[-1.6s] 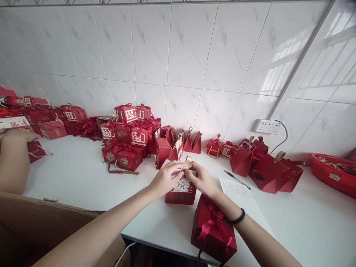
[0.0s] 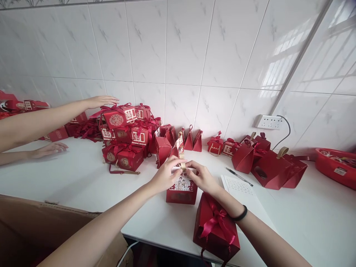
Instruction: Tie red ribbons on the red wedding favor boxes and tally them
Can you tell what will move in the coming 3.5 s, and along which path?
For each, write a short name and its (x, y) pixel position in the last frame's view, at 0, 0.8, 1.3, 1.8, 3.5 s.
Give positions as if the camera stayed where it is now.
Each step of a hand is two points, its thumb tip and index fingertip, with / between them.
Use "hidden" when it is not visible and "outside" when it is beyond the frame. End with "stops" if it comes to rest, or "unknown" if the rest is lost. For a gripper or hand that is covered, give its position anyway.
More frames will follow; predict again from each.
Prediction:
red triangular favor box with white flap and gold loop: (182, 188) (193, 174) (193, 163) (187, 152) (196, 150)
left hand: (180, 169)/(188, 162) (176, 174)/(180, 157) (178, 201)/(182, 194) (175, 198)/(178, 192) (173, 197)/(177, 193)
right hand: (186, 170)/(182, 171) (201, 157)/(199, 156) (198, 154)/(196, 150) (176, 142)/(175, 128) (196, 150)/(200, 147)

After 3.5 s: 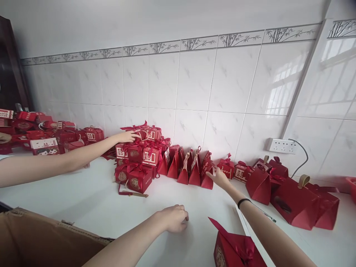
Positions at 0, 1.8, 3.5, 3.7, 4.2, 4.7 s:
red triangular favor box with white flap and gold loop: (207, 173) (217, 172) stops
red square favor box with ribbon and cord handles: (238, 252) (225, 248) (205, 212) (204, 212) (204, 213) (205, 209)
left hand: (184, 226)/(188, 223) (187, 227)/(191, 220) (183, 196)/(183, 197) (184, 197)/(188, 198) (184, 197)/(189, 199) (183, 197)/(185, 195)
right hand: (206, 172)/(211, 170) (238, 259)/(212, 216) (201, 226)/(207, 194) (202, 227)/(205, 195) stops

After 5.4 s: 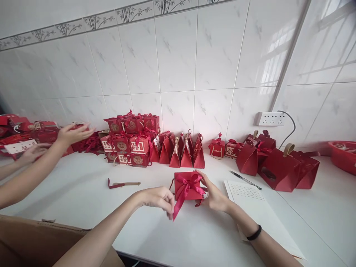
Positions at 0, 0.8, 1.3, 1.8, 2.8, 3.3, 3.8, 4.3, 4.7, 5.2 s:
red square favor box with ribbon and cord handles: (189, 186) (184, 197) (184, 197) (186, 197) (191, 197) (189, 195) (187, 201) (187, 210) (190, 211) (186, 205)
left hand: (171, 214)/(171, 216) (181, 188)/(171, 183) (179, 191)/(164, 194) (161, 189)/(157, 192) (167, 145)/(173, 142) (177, 188)/(180, 189) (172, 189)/(182, 190) (186, 197)/(183, 195) (187, 195)/(185, 196) (178, 186)/(180, 188)
right hand: (198, 202)/(194, 171) (195, 181)/(195, 191) (196, 187)/(202, 194) (225, 168)/(227, 171) (208, 143)/(201, 163) (193, 183)/(186, 187) (191, 185)/(190, 190) (185, 192)/(188, 194) (188, 196)/(191, 198) (186, 191)/(190, 191)

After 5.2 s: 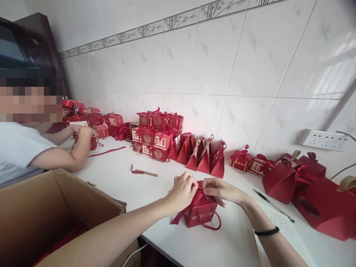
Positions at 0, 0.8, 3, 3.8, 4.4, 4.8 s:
red square favor box with ribbon and cord handles: (199, 207) (199, 207) (198, 206) (196, 199) stops
lined tally notepad: (278, 228) (278, 228) (278, 228) (271, 265) outside outside
clear pen with black grip: (274, 205) (274, 205) outside outside (312, 226) (322, 230)
left hand: (195, 186)/(197, 189) (196, 187)/(191, 188) (200, 206)/(195, 199) outside outside outside
right hand: (202, 192)/(206, 194) (205, 184)/(217, 194) (251, 247)/(248, 241) (304, 251)/(293, 226) (294, 211)/(295, 223) (275, 213)/(287, 228)

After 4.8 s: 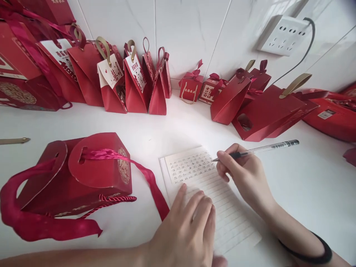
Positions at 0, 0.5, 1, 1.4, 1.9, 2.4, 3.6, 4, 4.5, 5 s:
red square favor box with ribbon and cord handles: (81, 177) (81, 177) (81, 177) (81, 177) (81, 177) (81, 177) (81, 177) (91, 188) (93, 187) (98, 183)
clear pen with black grip: (256, 151) (218, 169) (222, 169) (224, 169) (221, 167) (244, 151) hidden hidden hidden hidden
left hand: (217, 240)/(214, 211) (209, 233)/(214, 226) (209, 234)/(214, 227) (208, 235)/(214, 230) (208, 235)/(213, 230) (209, 234)/(216, 225) unknown
right hand: (214, 150)/(224, 162) (181, 174)/(196, 184) (183, 173)/(196, 184) (183, 173)/(196, 185) (183, 175)/(197, 184) (213, 143)/(218, 151) (169, 162)/(168, 166) (65, 169)/(110, 178) (100, 167)/(135, 177) (111, 164)/(146, 170)

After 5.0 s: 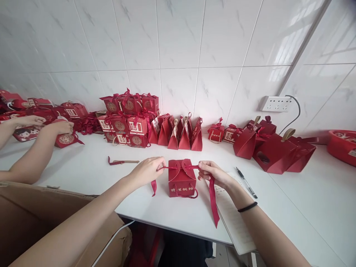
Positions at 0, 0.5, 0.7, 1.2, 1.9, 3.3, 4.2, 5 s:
left hand: (161, 169)/(163, 171) (160, 162)/(150, 172) (159, 157)/(159, 172) (151, 146)/(155, 147) (146, 142)/(150, 144) (145, 143)/(144, 149) (155, 132)/(152, 134) (175, 127)/(171, 132)
right hand: (197, 165)/(206, 172) (204, 168)/(211, 172) (206, 163)/(212, 169) (225, 155)/(228, 163) (222, 156)/(224, 155) (179, 140)/(177, 144) (193, 133)/(187, 134) (191, 133)/(184, 130)

